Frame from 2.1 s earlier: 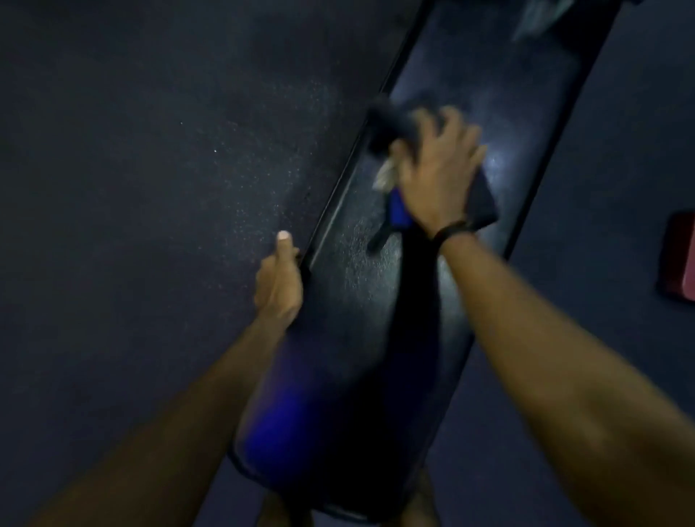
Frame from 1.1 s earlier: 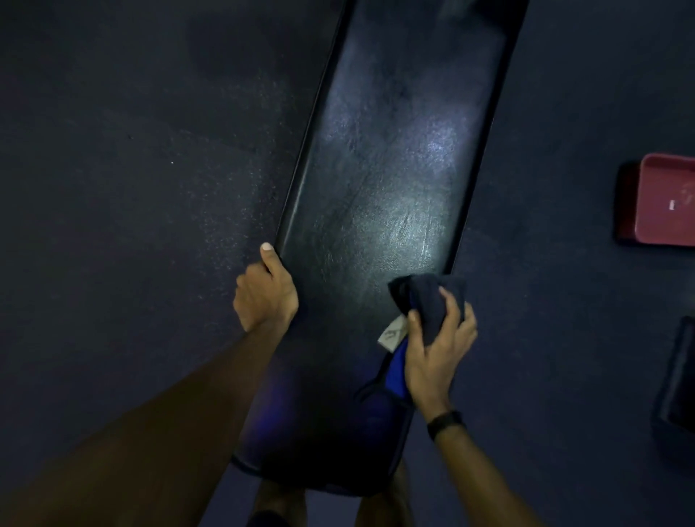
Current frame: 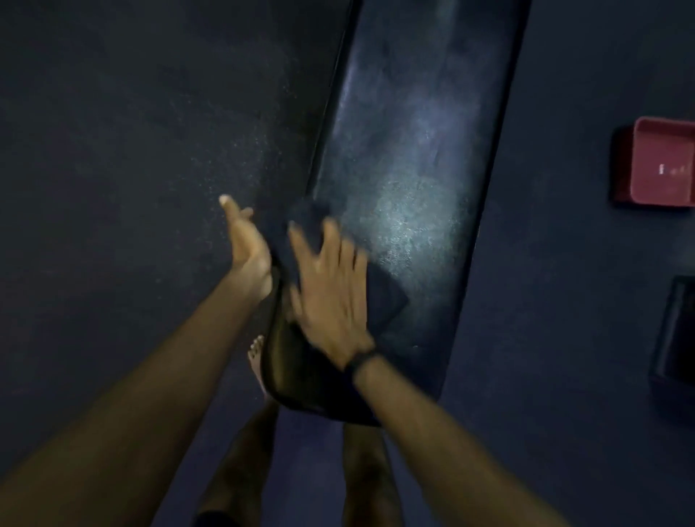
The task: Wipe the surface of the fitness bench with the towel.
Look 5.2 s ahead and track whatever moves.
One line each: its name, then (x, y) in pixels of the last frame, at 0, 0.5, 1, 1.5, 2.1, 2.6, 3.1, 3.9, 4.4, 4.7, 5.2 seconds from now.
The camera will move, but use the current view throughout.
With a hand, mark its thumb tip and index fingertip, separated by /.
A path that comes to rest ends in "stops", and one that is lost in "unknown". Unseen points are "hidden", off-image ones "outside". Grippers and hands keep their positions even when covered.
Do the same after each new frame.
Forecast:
dark grey and blue towel: (342, 272) (325, 232) (308, 300) (370, 409) (413, 257) (459, 302) (437, 377) (318, 395) (407, 443) hidden hidden
left hand: (228, 200)/(271, 207) (213, 271)/(234, 266) (203, 265)/(231, 271) (247, 267)/(277, 281) (261, 256)/(274, 272) (276, 262)/(276, 271) (280, 264)/(276, 273) (234, 302)/(228, 289) (273, 447)/(246, 410) outside outside
right hand: (291, 277)/(301, 226) (283, 226)/(295, 192) (263, 297)/(263, 270) (338, 425)/(319, 419) (387, 242)/(403, 212) (457, 287)/(478, 263) (449, 353)/(458, 335) (327, 370)/(353, 387) (406, 416)/(470, 348) unknown

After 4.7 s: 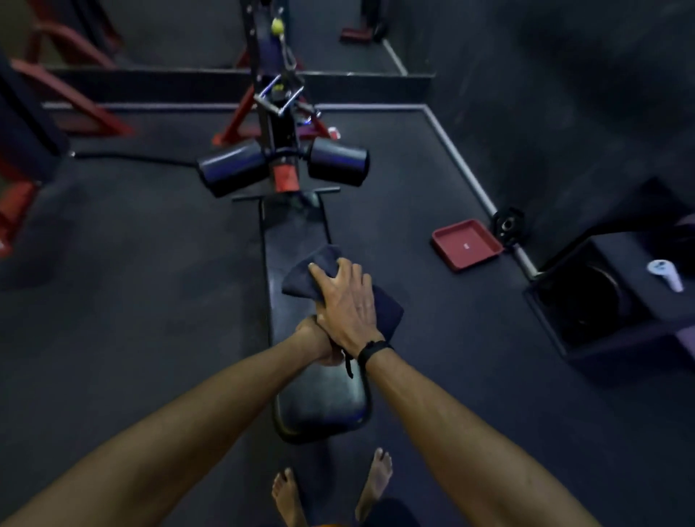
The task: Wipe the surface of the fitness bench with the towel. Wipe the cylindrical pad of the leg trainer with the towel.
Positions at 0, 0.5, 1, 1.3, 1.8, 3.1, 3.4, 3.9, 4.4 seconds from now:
dark grey and blue towel: (342, 293) (474, 231) (502, 197) (475, 147) (412, 116) (354, 148) (318, 134) stops
left hand: (329, 348)/(333, 332) (455, 284)/(444, 277) (463, 201)/(443, 204) (424, 161)/(412, 172) (376, 143)/(372, 154) (327, 174)/(338, 168) (329, 183)/(338, 177) (333, 175)/(341, 168) (331, 175)/(334, 181)
right hand: (324, 304)/(319, 271) (458, 245)/(454, 211) (492, 207)/(485, 176) (464, 149)/(457, 123) (403, 119)/(393, 97) (363, 152)/(346, 154) (316, 135)/(304, 131) (318, 128)/(306, 127) (320, 137)/(307, 129)

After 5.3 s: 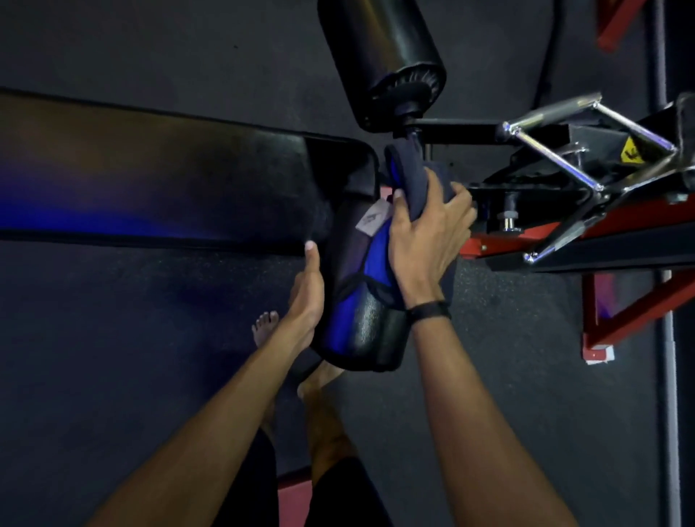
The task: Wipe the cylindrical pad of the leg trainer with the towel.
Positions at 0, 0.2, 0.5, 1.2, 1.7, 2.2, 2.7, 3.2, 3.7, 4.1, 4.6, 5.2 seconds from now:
dark grey and blue towel: (407, 217) (378, 339) (423, 227) (397, 339) (384, 329) (366, 339) (361, 334) (363, 326) (385, 300) (412, 228) (408, 224) (391, 256)
left hand: (307, 245)/(325, 267) (315, 239)/(334, 269) (324, 239)/(344, 262) (324, 248)/(349, 271) (328, 246)/(343, 275) (326, 251)/(346, 269) (332, 254)/(345, 272) (331, 258)/(351, 278) (325, 247)/(345, 272) (325, 238)/(332, 257) (329, 223)/(337, 255) (332, 229)/(364, 255)
right hand: (398, 192)/(427, 170) (364, 335)/(395, 291) (426, 199)/(447, 183) (390, 328)/(419, 296) (368, 330)/(389, 279) (350, 347)/(367, 287) (341, 336)/(359, 278) (342, 328)/(365, 272) (373, 289)/(401, 248) (406, 208)/(436, 187) (400, 202)/(432, 177) (378, 241)/(412, 207)

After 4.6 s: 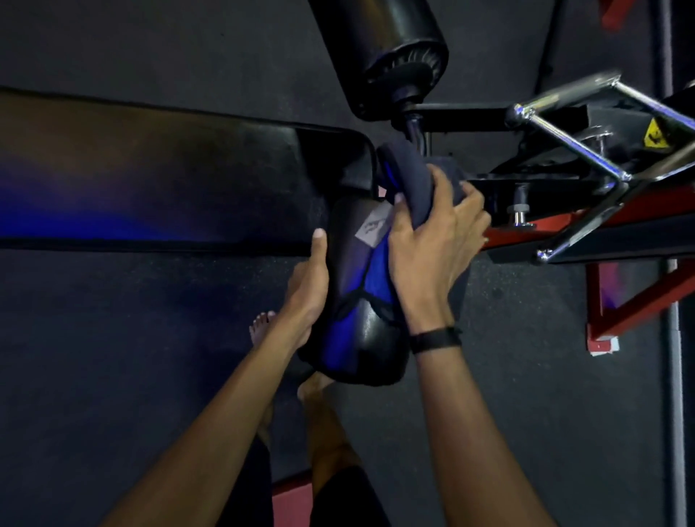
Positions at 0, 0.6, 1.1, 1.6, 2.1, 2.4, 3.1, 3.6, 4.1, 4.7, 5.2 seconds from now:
dark grey and blue towel: (410, 219) (392, 256) (394, 252) (409, 253) (417, 251) (410, 268) (409, 254) (420, 271) (432, 264) (416, 341) (393, 340)
left hand: (323, 221)/(334, 254) (326, 226)/(363, 253) (328, 235)/(362, 261) (327, 219)/(339, 257) (327, 233)/(336, 264) (334, 224)/(348, 254) (314, 218)/(335, 258) (320, 228)/(318, 248) (323, 230)/(318, 254) (333, 232)/(328, 248) (328, 239)/(343, 271)
right hand: (401, 196)/(436, 166) (377, 240)/(415, 201) (371, 240)/(413, 194) (391, 231)/(430, 195) (402, 234)/(440, 203) (393, 247)/(432, 214) (397, 241)/(435, 204) (408, 252)/(444, 222) (427, 242)/(456, 218) (408, 323)/(444, 291) (367, 337)/(411, 289)

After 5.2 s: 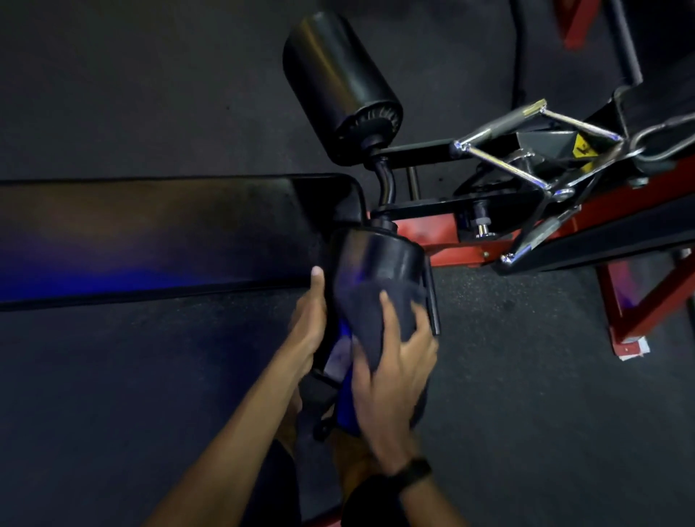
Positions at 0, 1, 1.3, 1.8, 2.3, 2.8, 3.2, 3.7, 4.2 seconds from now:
dark grey and blue towel: (377, 342) (456, 367) (547, 456) hidden hidden hidden hidden hidden hidden
left hand: (315, 264)/(338, 291) (383, 282)/(360, 324) (438, 243)/(360, 327) unknown
right hand: (356, 343)/(387, 296) (424, 336)/(441, 277) (498, 361)/(617, 245) unknown

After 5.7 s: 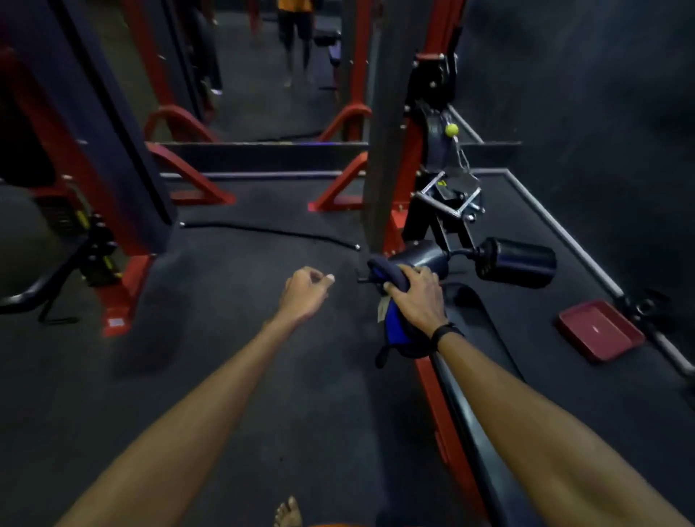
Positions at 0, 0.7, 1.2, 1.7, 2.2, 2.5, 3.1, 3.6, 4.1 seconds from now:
dark grey and blue towel: (400, 310) (442, 259) (437, 252) (444, 263) (445, 268) (412, 274) (428, 270) (417, 272) (413, 274)
left hand: (333, 281)/(326, 288) (405, 227)/(399, 234) (412, 245)/(406, 253) (411, 252)/(411, 265) (414, 252)/(411, 273) (409, 258)/(416, 276) (423, 249)/(415, 259) (427, 249)/(418, 267) (427, 249)/(422, 270)
right hand: (387, 288)/(396, 273) (442, 241)/(454, 240) (443, 241)/(459, 250) (450, 251)/(467, 263) (452, 253)/(467, 265) (413, 267)/(430, 273) (432, 262)/(449, 265) (420, 267)/(437, 268) (415, 268)/(431, 273)

